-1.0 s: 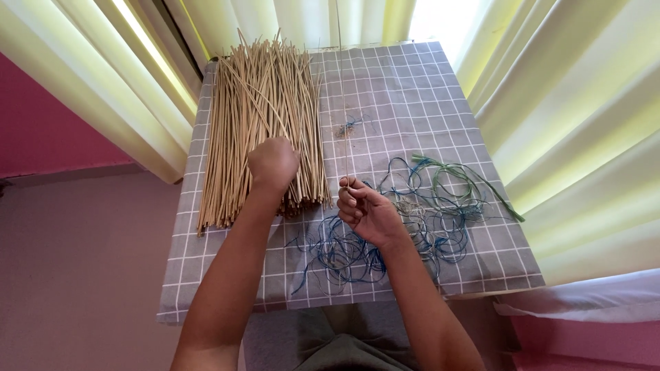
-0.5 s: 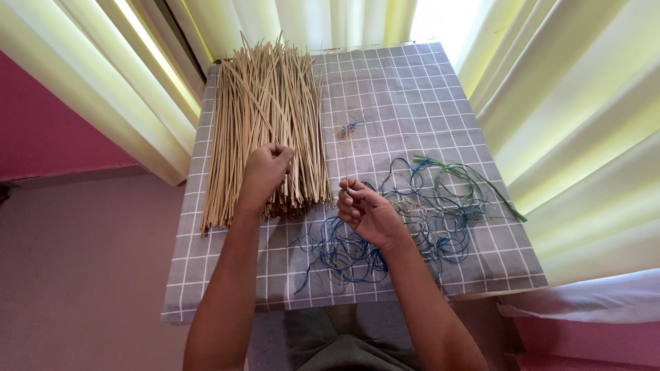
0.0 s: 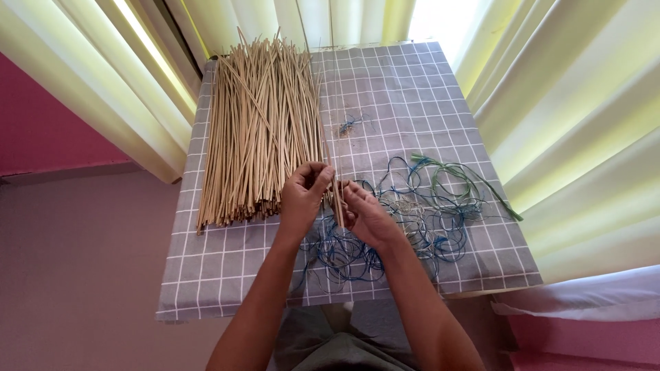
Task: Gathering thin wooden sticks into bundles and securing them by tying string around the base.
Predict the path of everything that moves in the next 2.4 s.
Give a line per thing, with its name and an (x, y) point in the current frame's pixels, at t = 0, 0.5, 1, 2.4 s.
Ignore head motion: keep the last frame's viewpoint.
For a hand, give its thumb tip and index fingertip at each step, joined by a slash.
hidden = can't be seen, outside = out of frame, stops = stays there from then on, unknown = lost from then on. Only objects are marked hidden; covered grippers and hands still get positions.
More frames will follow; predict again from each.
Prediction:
small bunch of thin wooden sticks: (338, 144) (342, 148) (343, 136) (356, 128)
left hand: (330, 168)/(329, 170) (332, 166)/(329, 170) (272, 150)/(262, 156) (275, 137)/(264, 145)
right hand: (345, 189)/(334, 184) (340, 190)/(336, 189) (344, 194)/(335, 187) (345, 185)/(341, 197)

